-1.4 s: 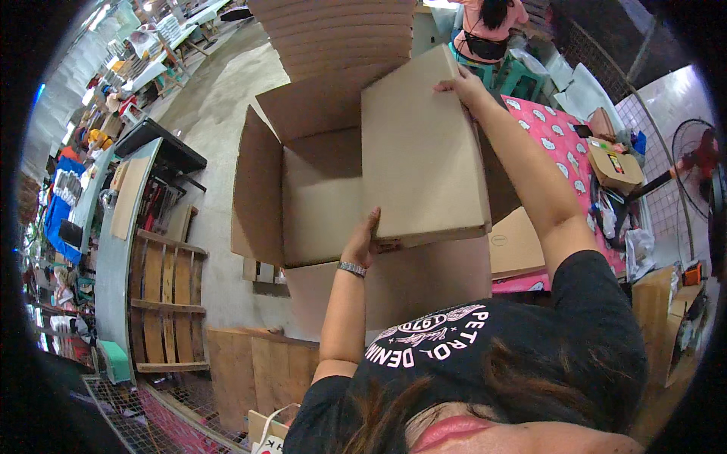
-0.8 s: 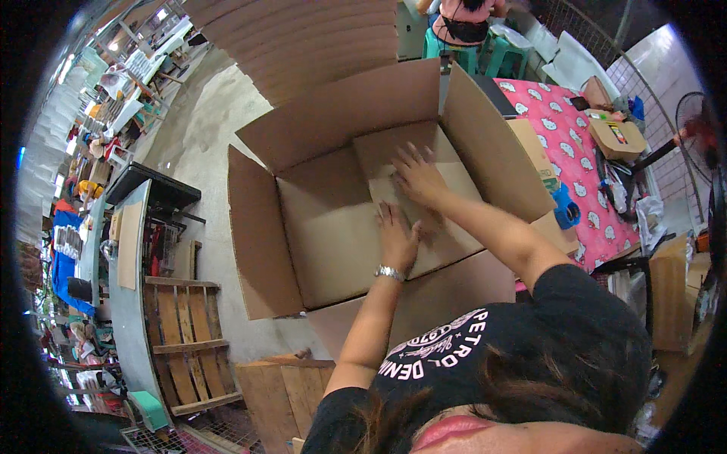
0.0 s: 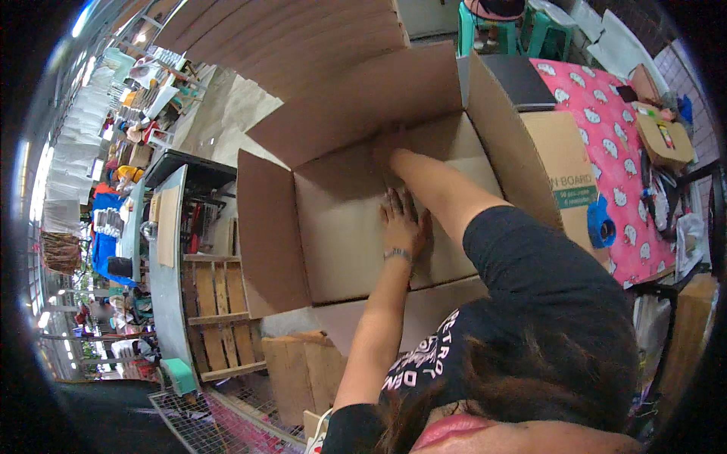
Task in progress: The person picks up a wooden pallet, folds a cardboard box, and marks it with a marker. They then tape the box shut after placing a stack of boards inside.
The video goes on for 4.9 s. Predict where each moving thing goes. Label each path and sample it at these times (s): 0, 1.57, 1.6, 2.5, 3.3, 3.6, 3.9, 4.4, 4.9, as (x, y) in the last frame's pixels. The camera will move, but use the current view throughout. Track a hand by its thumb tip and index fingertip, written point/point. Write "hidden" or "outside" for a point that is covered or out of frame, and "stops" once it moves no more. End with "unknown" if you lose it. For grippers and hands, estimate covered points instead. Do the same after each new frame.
large brown cardboard box: (392, 204) (404, 232) (404, 234) (396, 215) (388, 209) (402, 205) (412, 202) (398, 212) (408, 209)
left hand: (427, 215)/(403, 193) (424, 257)/(372, 247) (422, 257)/(371, 249) (404, 264)/(381, 245) (413, 255)/(389, 223) (400, 234)/(372, 202) (408, 220)/(385, 186) (393, 232)/(373, 204) (392, 229)/(372, 201)
right hand: (376, 141)/(378, 128) (393, 127)/(406, 106) (415, 147)/(423, 128) (431, 166)/(441, 158) (363, 166)/(366, 136) (492, 110)/(491, 101) (489, 94)/(494, 96) (399, 145)/(403, 131) (578, 216)/(599, 203)

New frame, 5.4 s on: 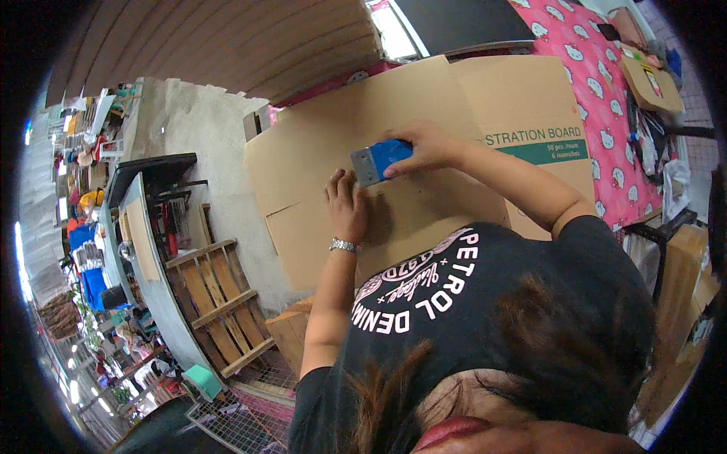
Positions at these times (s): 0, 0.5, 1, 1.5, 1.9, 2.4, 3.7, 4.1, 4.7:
blue tape dispenser: (383, 160) (367, 166) (372, 171) (358, 176) (281, 207) (291, 202) (506, 138) (534, 121) (340, 152)
left hand: (366, 188)/(346, 171) (352, 174)/(364, 167) (367, 172)/(377, 167) (336, 180)/(342, 180) (248, 219)/(253, 220) (280, 205)/(282, 204) (506, 181)/(493, 155) (507, 162)/(489, 149) (270, 162)/(312, 138)
right hand: (389, 177)/(382, 145) (383, 176)/(364, 134) (392, 164)/(372, 154) (378, 184)/(351, 161) (297, 216)/(277, 199) (303, 206)/(290, 197) (516, 155)/(492, 137) (535, 119)/(531, 97) (393, 157)/(355, 160)

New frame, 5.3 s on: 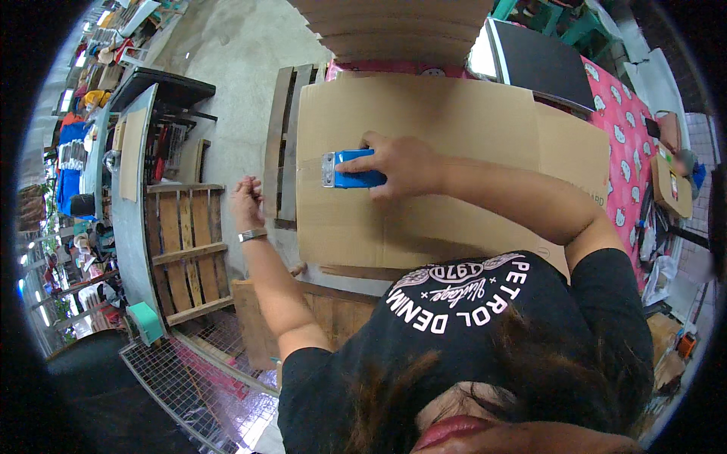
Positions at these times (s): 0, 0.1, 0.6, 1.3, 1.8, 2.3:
blue tape dispenser: (354, 169) (348, 168) (553, 175) (575, 191) (571, 204) (571, 204)
left hand: (258, 173)/(263, 172) (258, 174)/(263, 175) (293, 179)/(296, 184) (420, 192)/(397, 158) (292, 153)/(301, 153) (289, 173)/(318, 179)
right hand: (375, 198)/(342, 174) (372, 193)/(341, 170) (566, 198)/(542, 174) (570, 194)/(563, 176) (530, 170)/(521, 166) (534, 160)/(523, 161)

